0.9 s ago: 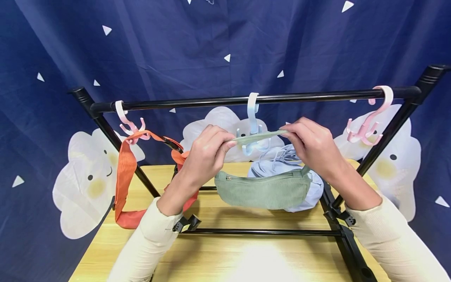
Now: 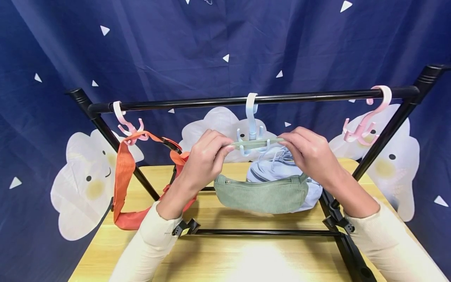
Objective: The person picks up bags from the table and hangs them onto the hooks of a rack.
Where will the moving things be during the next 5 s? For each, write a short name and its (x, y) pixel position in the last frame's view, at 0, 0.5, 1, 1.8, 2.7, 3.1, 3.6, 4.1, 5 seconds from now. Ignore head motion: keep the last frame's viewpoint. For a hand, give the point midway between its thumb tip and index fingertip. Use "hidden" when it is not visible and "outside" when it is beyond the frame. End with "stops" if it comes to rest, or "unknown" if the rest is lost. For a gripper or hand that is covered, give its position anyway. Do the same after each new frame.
green corduroy shoulder bag: (261, 195) (258, 199) (254, 200) (248, 205) (246, 209) (243, 210) (240, 209) stops
left hand: (233, 146) (231, 148) (229, 149) (224, 154) (220, 158) (219, 158) (216, 159) stops
right hand: (279, 140) (278, 145) (275, 148) (270, 152) (263, 159) (259, 161) stops

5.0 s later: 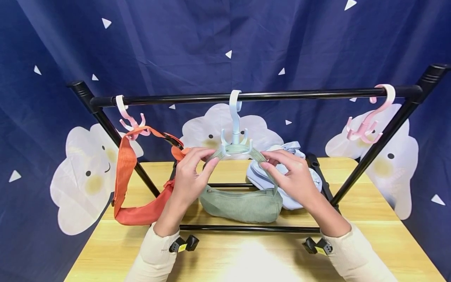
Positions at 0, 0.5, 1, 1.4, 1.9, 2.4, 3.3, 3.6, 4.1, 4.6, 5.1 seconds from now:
left hand: (215, 157) (214, 157) (213, 156) (216, 158) (220, 162) (220, 164) (240, 173) (252, 177) (264, 180) (277, 182) (291, 183)
right hand: (261, 161) (265, 161) (267, 162) (274, 161) (280, 162) (285, 164) (289, 167) (288, 168) (283, 171) (281, 173) (281, 175)

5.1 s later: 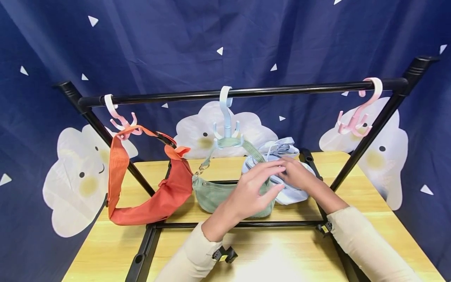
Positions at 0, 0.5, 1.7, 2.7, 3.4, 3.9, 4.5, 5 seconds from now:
light blue shoulder bag: (278, 175) (278, 175) (278, 175) (282, 179) (285, 180) (287, 182) (288, 185) (292, 187)
left hand: (283, 178) (292, 175) (293, 166) (299, 163) (299, 165) (300, 170) (303, 173) (305, 169)
right hand: (275, 171) (275, 170) (285, 165) (295, 167) (302, 170) (304, 173) (309, 174) (313, 169)

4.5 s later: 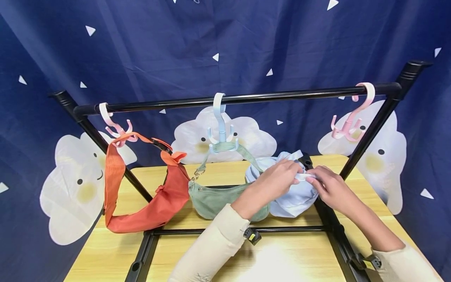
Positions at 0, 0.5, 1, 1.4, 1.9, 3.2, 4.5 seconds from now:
light blue shoulder bag: (285, 190) (288, 192) (292, 192) (296, 191) (302, 190) (310, 187) (356, 198)
left hand: (300, 177) (302, 173) (301, 169) (302, 167) (306, 163) (316, 152) (329, 136)
right hand: (306, 178) (310, 174) (313, 171) (317, 170) (328, 168) (347, 156) (378, 137)

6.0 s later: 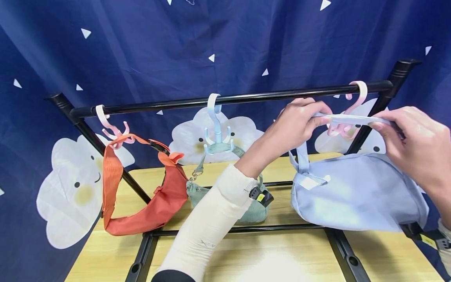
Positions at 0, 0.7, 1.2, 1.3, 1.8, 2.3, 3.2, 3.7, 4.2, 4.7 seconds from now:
light blue shoulder bag: (358, 192) (355, 192) (353, 194) (354, 194) (352, 193) stops
left hand: (331, 118) (329, 122) (327, 125) (327, 125) (325, 129) (326, 132) (318, 134) (317, 134) (309, 130) (305, 130)
right hand: (379, 116) (374, 125) (373, 129) (373, 130) (369, 133) (369, 136) (358, 139) (356, 140) (358, 138) (362, 137)

